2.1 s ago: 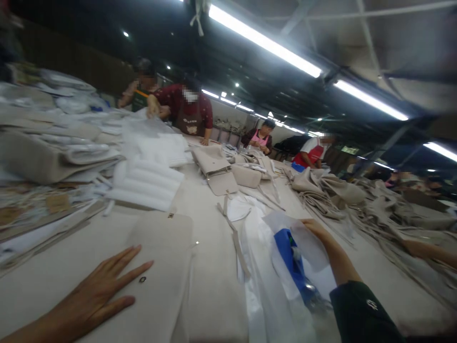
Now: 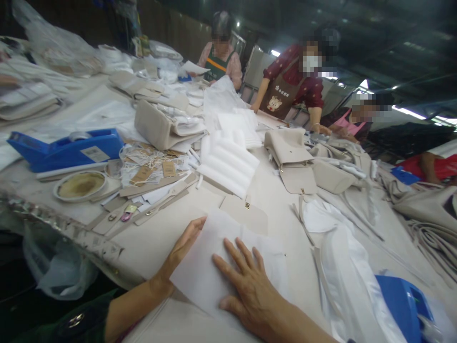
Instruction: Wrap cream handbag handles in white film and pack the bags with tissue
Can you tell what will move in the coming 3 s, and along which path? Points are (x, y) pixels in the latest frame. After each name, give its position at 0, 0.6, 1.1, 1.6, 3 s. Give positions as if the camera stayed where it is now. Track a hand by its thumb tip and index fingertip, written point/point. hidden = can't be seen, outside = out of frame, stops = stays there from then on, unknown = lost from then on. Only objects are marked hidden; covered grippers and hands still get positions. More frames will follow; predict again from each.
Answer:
white tissue sheet: (225, 267) (231, 270) (232, 278) stops
left hand: (202, 229)/(208, 220) (226, 235)/(239, 237) (234, 238)/(235, 237) (238, 246)/(233, 234) (216, 227)/(221, 230)
right hand: (220, 304)/(215, 258) (217, 315)/(211, 263) (241, 272)/(238, 244) (243, 268)/(252, 249) (246, 272)/(230, 253)

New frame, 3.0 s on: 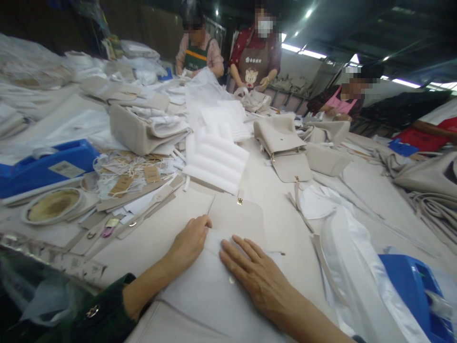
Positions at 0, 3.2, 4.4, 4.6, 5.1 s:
white tissue sheet: (225, 284) (224, 284) (226, 288) (226, 288) (235, 288)
left hand: (205, 229)/(211, 231) (221, 268)/(244, 269) (225, 278)/(241, 264) (228, 285)/(239, 267) (230, 288)/(239, 271)
right hand: (240, 274)/(220, 256) (239, 275)/(233, 280) (250, 302)/(229, 309) (252, 301)/(229, 307) (254, 233)/(241, 224)

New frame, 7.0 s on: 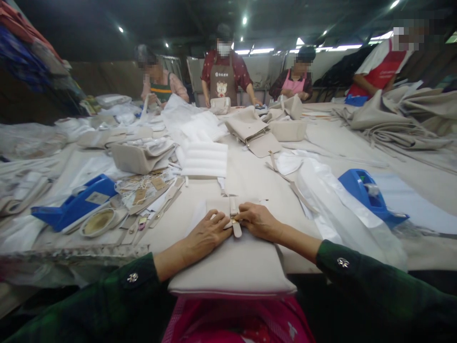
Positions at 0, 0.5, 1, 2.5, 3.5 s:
left hand: (229, 232)/(236, 228) (228, 237)/(235, 233) (227, 235)/(233, 233) (227, 235)/(240, 230) (228, 240)/(238, 237)
right hand: (241, 220)/(237, 226) (236, 225)/(240, 231) (237, 230)/(232, 227) (240, 215)/(237, 217) (240, 227)/(233, 233)

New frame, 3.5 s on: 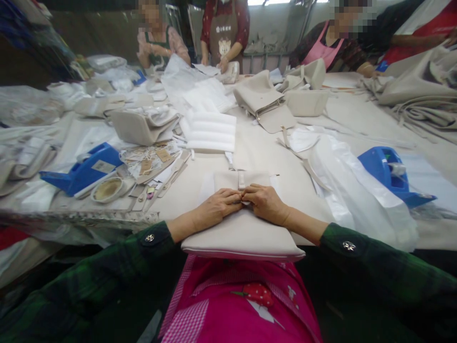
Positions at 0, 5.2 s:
cream handbag with flap: (241, 227) (222, 202)
left hand: (237, 211)/(247, 208) (134, 120)/(133, 127)

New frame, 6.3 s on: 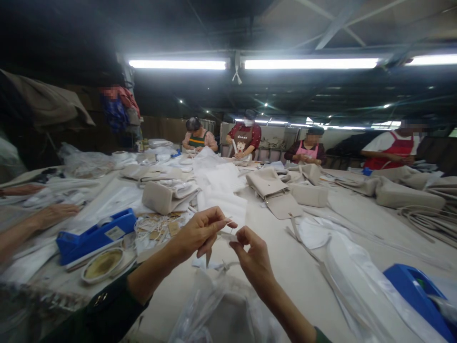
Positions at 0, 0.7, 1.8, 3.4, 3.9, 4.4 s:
brown hang tag with string: (208, 255) (213, 254) (226, 264) hidden hidden (249, 288)
left hand: (228, 219)/(224, 227) (221, 222)/(216, 230) (238, 226)/(235, 232) unknown
right hand: (235, 244)/(239, 246) (245, 255)/(231, 236) (228, 257)/(221, 244) unknown

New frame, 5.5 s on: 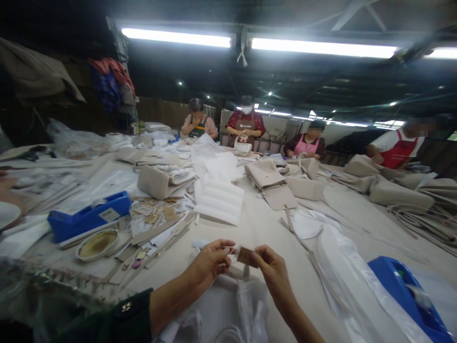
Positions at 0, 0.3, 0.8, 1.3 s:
brown hang tag with string: (246, 256) (239, 257) (240, 260) (276, 273)
left hand: (234, 249)/(233, 245) (232, 250)/(232, 243) (232, 261)/(237, 265) (250, 265)/(260, 264)
right hand: (251, 251)/(254, 258) (244, 258)/(247, 267) (244, 268)/(244, 261) (274, 274)/(268, 277)

